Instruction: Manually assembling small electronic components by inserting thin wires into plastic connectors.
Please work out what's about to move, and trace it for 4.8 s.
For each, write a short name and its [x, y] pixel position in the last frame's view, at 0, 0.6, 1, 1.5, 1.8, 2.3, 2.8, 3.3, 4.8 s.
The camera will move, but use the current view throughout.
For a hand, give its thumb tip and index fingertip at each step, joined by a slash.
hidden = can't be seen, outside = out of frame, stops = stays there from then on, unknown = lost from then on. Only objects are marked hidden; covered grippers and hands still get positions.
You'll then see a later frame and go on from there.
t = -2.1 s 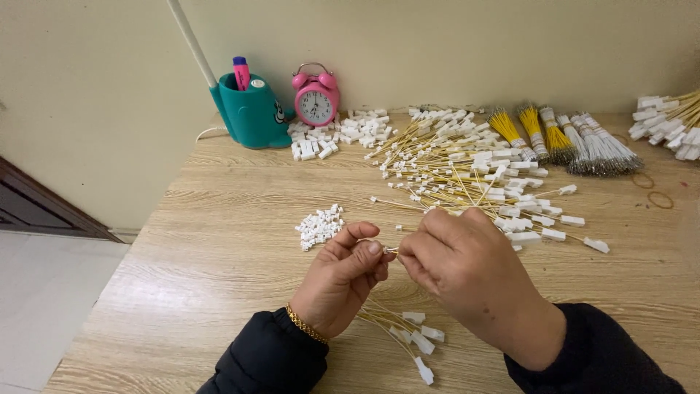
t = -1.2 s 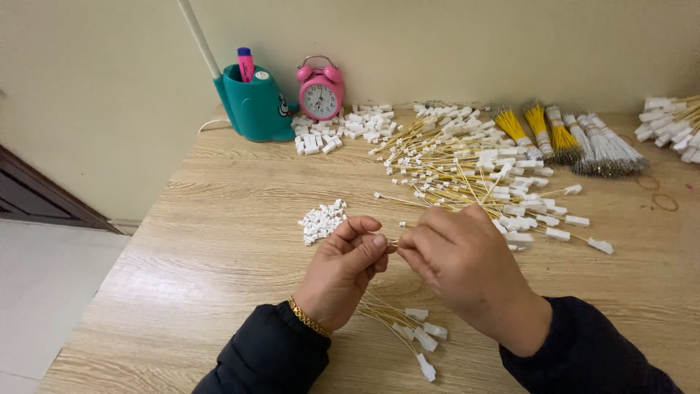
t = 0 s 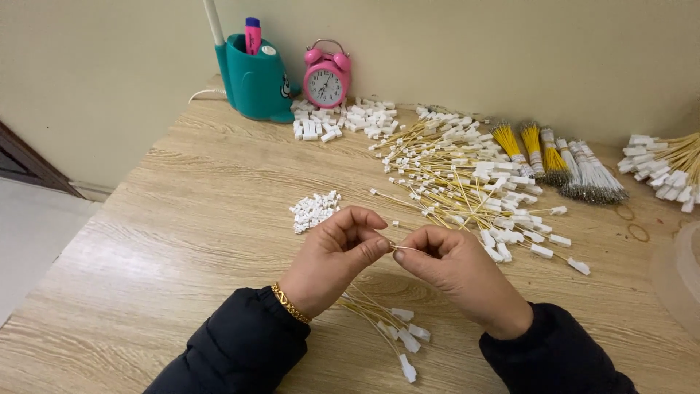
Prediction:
yellow and white wire pair with plug: [407, 248] [399, 249] [401, 253] [402, 252] [403, 248] [468, 216] hidden hidden hidden
yellow and white wire pair with plug: hidden hidden hidden hidden hidden hidden [412, 259] [407, 253] [433, 229]
left hand: [386, 243]/[384, 229] [387, 242]/[383, 220] [394, 248]/[391, 231] [394, 245]/[388, 226] [395, 244]/[389, 224] [433, 336]/[419, 321] [417, 272]/[416, 266] [389, 271]/[388, 253] [367, 236]/[369, 238]
right hand: [397, 254]/[407, 266] [402, 255]/[399, 258] [402, 262]/[402, 263] [399, 261]/[403, 263] [399, 257]/[406, 261] [460, 222]/[470, 199] [423, 261]/[405, 252] [443, 246]/[438, 249] [515, 222]/[512, 227]

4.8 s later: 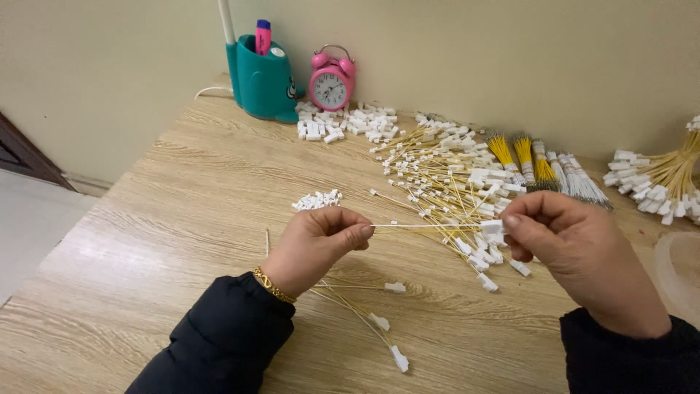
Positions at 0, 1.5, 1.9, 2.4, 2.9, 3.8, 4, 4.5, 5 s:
yellow and white wire pair with plug: [432, 225] [402, 234] [402, 236] [405, 242] [408, 243] [408, 244] [408, 244] [430, 254] [433, 256]
left hand: [369, 230]/[370, 232] [345, 196]/[338, 194] [345, 195]/[339, 193] [391, 242]/[380, 240] [380, 240]/[388, 227] [381, 244]/[387, 233] [382, 247]/[384, 234] [382, 248]/[385, 228] [386, 253]/[386, 229]
right hand: [509, 221]/[506, 225] [406, 236]/[399, 240] [406, 236]/[399, 241] [405, 249]/[403, 252] [408, 247]/[405, 243] [412, 246]/[408, 255] [411, 245]/[407, 255] [409, 250]/[405, 261] [410, 252]/[410, 266]

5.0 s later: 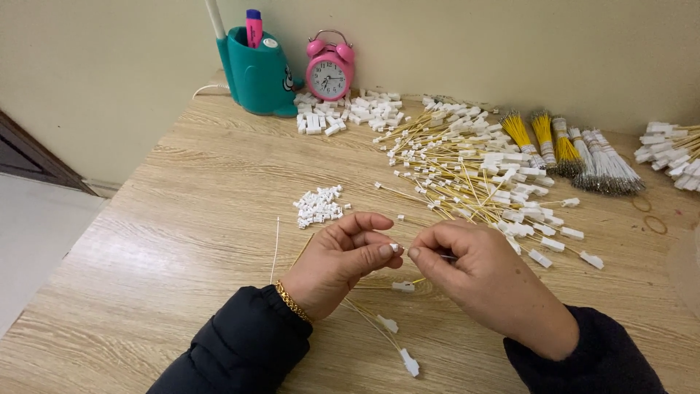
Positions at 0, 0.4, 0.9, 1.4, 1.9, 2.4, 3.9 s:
yellow and white wire pair with plug: [440, 255] [442, 257] [434, 261] [417, 252] [411, 248] [419, 248] [410, 253]
small white plastic connector: [394, 247] [395, 250] [399, 261] [392, 250] [386, 240] [389, 244] [398, 256]
left hand: [388, 253]/[388, 227] [388, 254]/[388, 227] [393, 262]/[393, 237] [387, 251]/[386, 228] [378, 243]/[377, 223] [381, 249]/[380, 226] [394, 259]/[392, 237]
right hand: [414, 252]/[415, 267] [415, 254]/[416, 271] [410, 262]/[421, 274] [406, 251]/[400, 250] [409, 262]/[403, 257] [408, 254]/[413, 255] [410, 260]/[419, 273]

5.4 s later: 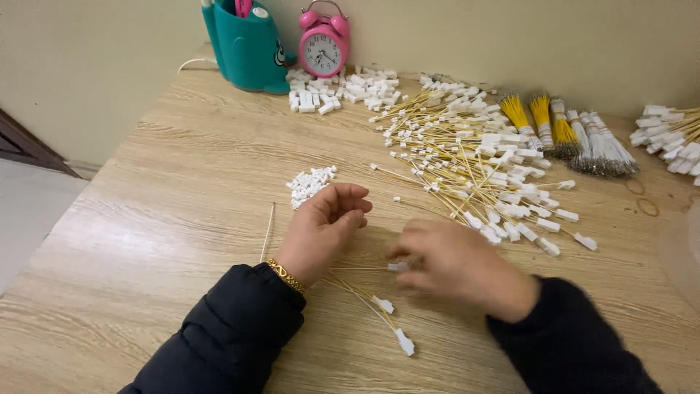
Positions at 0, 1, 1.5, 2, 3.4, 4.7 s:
yellow and white wire pair with plug: [359, 268] [412, 201] [416, 201] [391, 219] [402, 225] [413, 230]
left hand: [361, 215]/[366, 192] [351, 190]/[372, 201] [358, 204]/[364, 199] [379, 220]/[379, 212] [350, 187]/[344, 182] [383, 229]/[389, 217]
right hand: [398, 285]/[397, 259] [464, 203]/[476, 198] [472, 199]/[481, 196] [400, 231]/[396, 210] [407, 224]/[401, 225] [413, 226]/[413, 239]

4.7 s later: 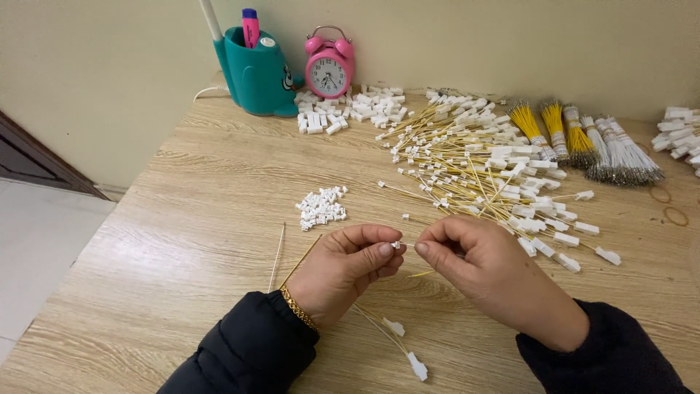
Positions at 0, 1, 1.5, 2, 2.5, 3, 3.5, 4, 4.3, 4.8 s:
yellow and white wire pair with plug: [421, 250] [420, 251] [442, 261] [444, 256] [442, 257] [440, 256] [417, 247] stops
small white plastic connector: [396, 244] [397, 247] [407, 259] [400, 255] [400, 260] [399, 256] [391, 247] [394, 249] [394, 252] [398, 256]
left hand: [391, 249]/[396, 237] [391, 251]/[396, 239] [398, 265]/[406, 257] [395, 259]/[394, 234] [396, 263]/[392, 236] [393, 259]/[388, 233] [382, 252]/[381, 227] [385, 255]/[384, 230] [387, 257]/[386, 233] [390, 260]/[389, 234]
right hand: [420, 247]/[421, 260] [419, 249]/[424, 265] [422, 257]/[442, 278] [417, 253]/[426, 270] [414, 257]/[420, 268] [410, 252]/[420, 268] [411, 261]/[413, 268] [415, 254]/[428, 276] [415, 254]/[433, 277] [414, 254]/[439, 281]

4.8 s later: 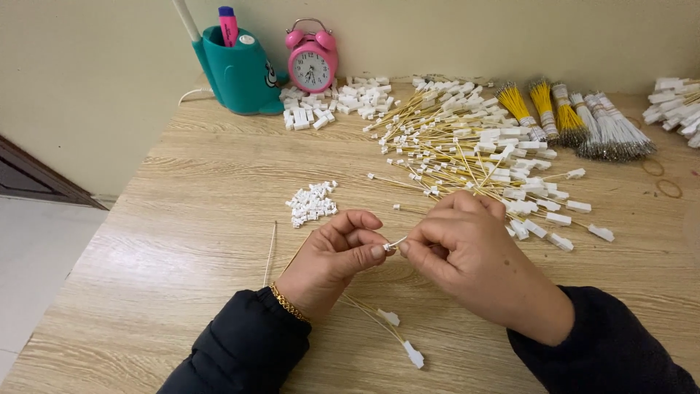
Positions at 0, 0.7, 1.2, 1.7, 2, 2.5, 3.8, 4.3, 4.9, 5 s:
yellow and white wire pair with plug: [405, 241] [404, 248] [404, 249] [399, 237] [396, 237] [465, 185] hidden hidden hidden hidden
yellow and white wire pair with plug: [268, 267] [268, 267] [268, 267] [268, 267] [268, 267] hidden [421, 222] [400, 202] stops
left hand: [380, 252]/[377, 226] [383, 254]/[381, 231] [386, 253]/[380, 232] [381, 246]/[375, 225] [380, 246]/[377, 226] [354, 218]/[350, 196] [419, 257]/[407, 255] [386, 210]/[383, 200] [373, 204]/[376, 206] [369, 202]/[376, 204]
right hand: [403, 245]/[429, 270] [403, 248]/[427, 272] [400, 248]/[415, 270] [397, 248]/[405, 259] [398, 244]/[408, 256] [460, 191]/[464, 179] [424, 202]/[403, 202] [418, 204]/[417, 188] [421, 200]/[415, 193] [420, 202]/[411, 193]

